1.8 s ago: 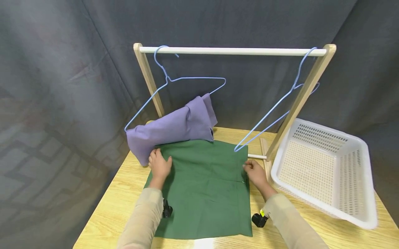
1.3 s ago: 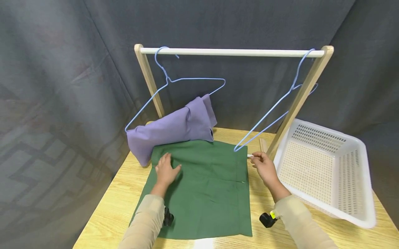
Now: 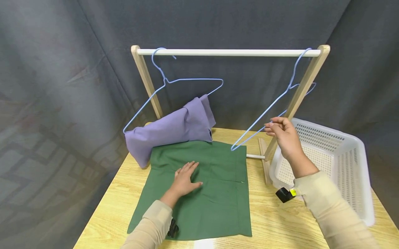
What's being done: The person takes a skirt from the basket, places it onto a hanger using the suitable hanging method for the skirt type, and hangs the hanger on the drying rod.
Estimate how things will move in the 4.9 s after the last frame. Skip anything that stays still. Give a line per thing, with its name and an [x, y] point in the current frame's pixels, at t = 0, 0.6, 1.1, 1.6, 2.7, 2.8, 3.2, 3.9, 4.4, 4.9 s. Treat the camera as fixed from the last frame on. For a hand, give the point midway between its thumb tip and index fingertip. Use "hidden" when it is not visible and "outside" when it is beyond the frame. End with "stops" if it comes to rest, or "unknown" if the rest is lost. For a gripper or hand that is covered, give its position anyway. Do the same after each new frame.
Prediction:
blue wire hanger: [284, 96] [284, 96] [284, 96] [282, 95] [282, 95] [282, 95] [282, 94] [277, 93] [276, 94] [275, 107]
left hand: [202, 174] [214, 183] [220, 191] [223, 198] [224, 204] stops
right hand: [274, 122] [282, 105] [288, 93] [288, 89] [285, 85] [284, 85] [285, 83] [281, 81] [279, 78] [278, 93]

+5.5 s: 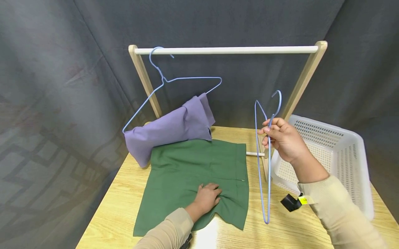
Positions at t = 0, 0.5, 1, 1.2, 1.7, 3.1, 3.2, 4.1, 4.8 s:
blue wire hanger: [267, 140] [266, 155] [266, 170] [266, 173] [265, 177] [260, 178] [259, 178] [257, 178] [256, 178]
left hand: [224, 197] [222, 197] [221, 195] [219, 193] [218, 188] [216, 179] [216, 179] [220, 179] [224, 184]
right hand: [268, 127] [265, 145] [266, 161] [266, 164] [264, 167] [263, 169] [262, 170] [259, 169] [258, 169]

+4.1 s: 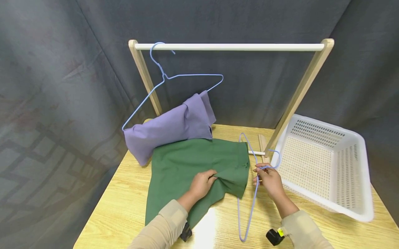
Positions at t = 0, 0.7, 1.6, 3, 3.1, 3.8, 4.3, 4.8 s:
green skirt: [195, 175] [197, 178] [199, 180] [204, 191] stops
blue wire hanger: [257, 177] [256, 177] [255, 177] [253, 178] [254, 177] [250, 177] [245, 177] [241, 177]
left hand: [220, 178] [224, 183] [229, 186] [210, 194] [206, 192] [202, 190] [204, 185] [206, 182]
right hand: [260, 168] [259, 169] [256, 169] [258, 170] [258, 170] [254, 171] [250, 170] [245, 170]

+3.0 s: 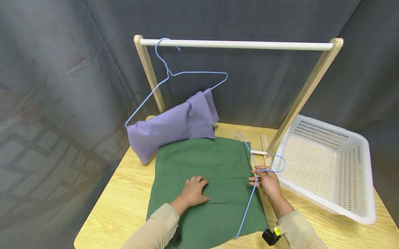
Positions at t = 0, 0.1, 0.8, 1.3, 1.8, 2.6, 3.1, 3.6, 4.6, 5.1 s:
green skirt: [205, 190] [205, 189] [206, 189] [206, 188] [206, 189] [206, 188] [206, 189] [207, 189] [213, 191] [217, 191]
blue wire hanger: [255, 177] [255, 177] [252, 177] [247, 177] [243, 176] [237, 176] [231, 174] [229, 173] [240, 173] [246, 171]
left hand: [211, 192] [207, 191] [203, 188] [205, 183] [207, 181] [212, 180] [211, 180] [212, 181] [217, 186] [216, 187]
right hand: [260, 170] [260, 169] [256, 171] [252, 170] [247, 170] [241, 170] [234, 168] [233, 166] [244, 166] [250, 162]

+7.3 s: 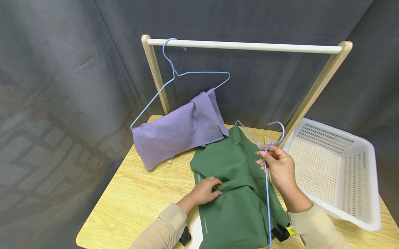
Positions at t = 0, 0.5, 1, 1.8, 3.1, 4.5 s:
green skirt: [236, 190] [240, 189] [243, 187] [248, 184] [258, 176] [266, 161]
blue wire hanger: [264, 160] [268, 156] [271, 151] [277, 145] [289, 130] [304, 99]
left hand: [225, 192] [224, 191] [226, 189] [231, 173] [239, 155] [241, 135]
right hand: [267, 152] [270, 148] [272, 141] [277, 134] [290, 116] [306, 81]

